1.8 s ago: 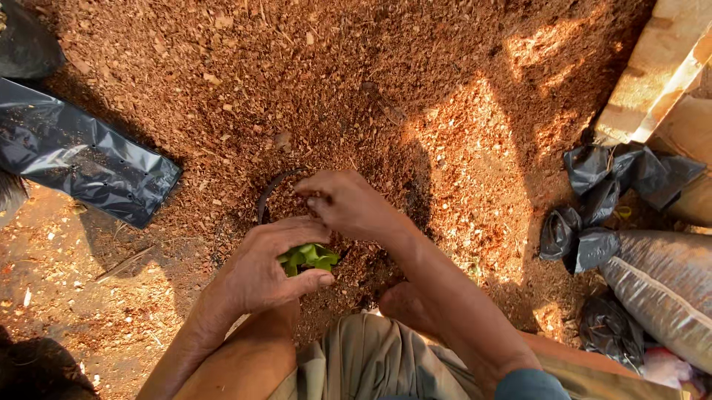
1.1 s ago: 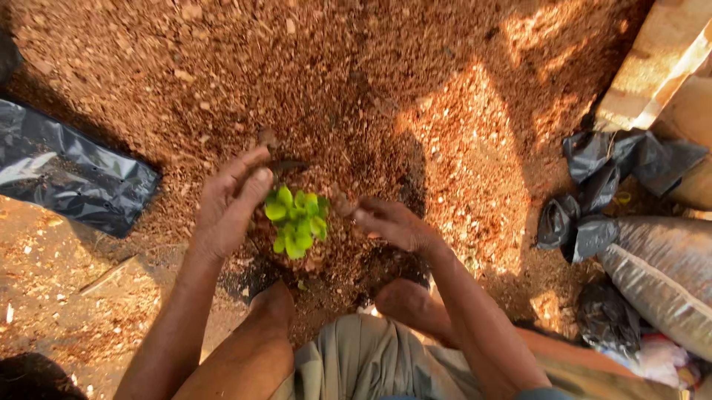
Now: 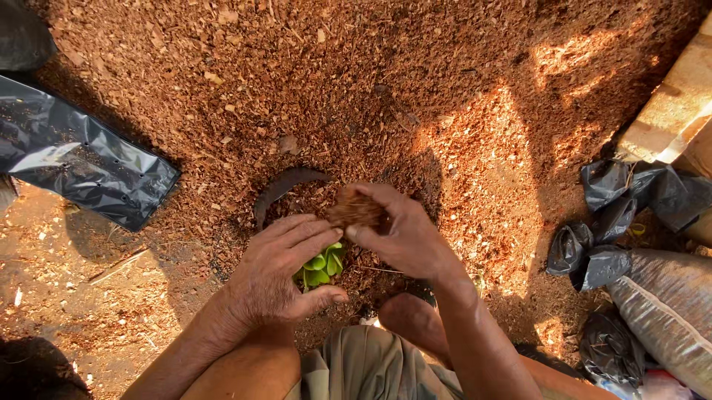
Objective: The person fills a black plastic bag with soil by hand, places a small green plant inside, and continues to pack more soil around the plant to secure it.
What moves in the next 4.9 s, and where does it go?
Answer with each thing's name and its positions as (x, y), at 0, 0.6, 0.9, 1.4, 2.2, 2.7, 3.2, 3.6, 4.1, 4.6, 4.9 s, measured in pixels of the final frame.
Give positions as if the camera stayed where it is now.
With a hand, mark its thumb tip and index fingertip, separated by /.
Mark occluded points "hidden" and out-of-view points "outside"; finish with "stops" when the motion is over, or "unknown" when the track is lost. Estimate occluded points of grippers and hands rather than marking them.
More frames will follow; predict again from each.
black soil-filled planting bag with green seedling: (309, 224) (303, 230) (311, 228) (318, 230) (313, 230) (303, 213) (322, 217) (327, 227) stops
left hand: (345, 302)/(333, 230) (333, 290)/(320, 221) (276, 228)/(259, 190) (295, 186)/(301, 175) (300, 222)/(299, 190) (351, 308)/(348, 232) (355, 301)/(351, 241) (353, 298)/(347, 240) (349, 289)/(344, 239) (332, 281)/(327, 227) (288, 223)/(272, 188)
right hand: (356, 228)/(355, 189) (316, 212)/(302, 206) (330, 201)/(338, 146) (345, 228)/(325, 185) (332, 180)/(355, 157) (309, 160)/(310, 136) (352, 211)/(327, 194) (326, 203)/(312, 203) (355, 220)/(347, 215) (321, 200)/(315, 193) (339, 188)/(338, 160)

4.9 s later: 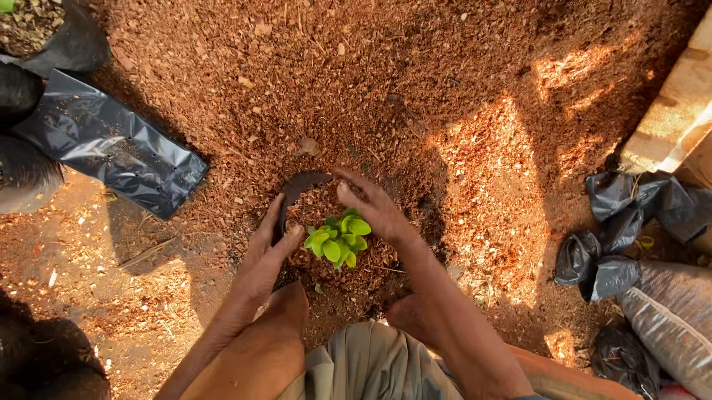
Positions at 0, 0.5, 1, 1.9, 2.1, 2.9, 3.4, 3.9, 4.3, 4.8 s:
black soil-filled planting bag with green seedling: (328, 228) (338, 233) (332, 217) (339, 215) (337, 217) (347, 217) (344, 210) (349, 210) stops
left hand: (295, 225)/(281, 195) (311, 215)/(303, 180) (299, 206)/(299, 162) (301, 204)/(299, 161) (298, 207)/(297, 164) (358, 227)/(356, 184) (368, 283)/(371, 231) (364, 283)/(371, 232) stops
right hand: (343, 192)/(342, 168) (333, 205)/(351, 188) (374, 229)/(379, 206) (352, 259)/(356, 252) (382, 186)/(400, 174) (382, 203)/(377, 179) (362, 198)/(347, 186) (369, 189)/(343, 191) (389, 205)/(363, 200) (390, 229)/(383, 219)

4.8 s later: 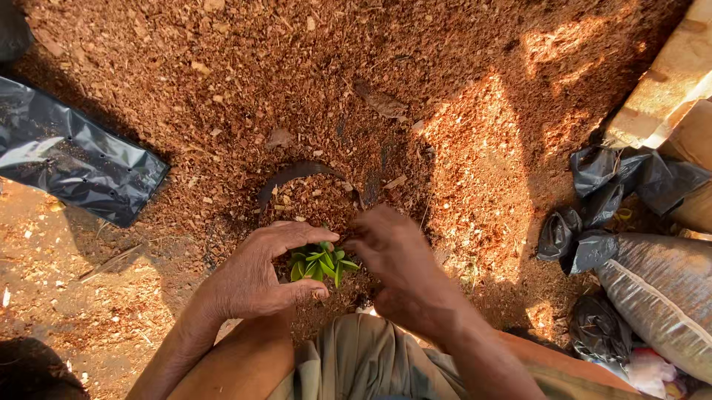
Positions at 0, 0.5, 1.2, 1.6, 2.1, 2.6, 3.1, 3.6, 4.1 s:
black soil-filled planting bag with green seedling: (313, 220) (306, 224) (303, 244) (302, 237) (311, 229) (306, 229) (313, 227) (305, 219) (311, 221)
left hand: (326, 297)/(338, 240) (325, 306)/(334, 249) (273, 223)/(273, 197) (275, 199)/(283, 194) (270, 219)/(270, 193) (287, 193)/(291, 189) (275, 206)/(276, 186) (283, 195)/(283, 175) (282, 218)/(271, 167)
right hand: (361, 234)/(353, 223) (312, 213)/(307, 216) (339, 207)/(330, 190) (293, 207)/(298, 188) (337, 208)/(334, 189) (313, 202)/(322, 188) (344, 203)/(344, 189) (297, 201)/(310, 178) (335, 205)/(328, 198)

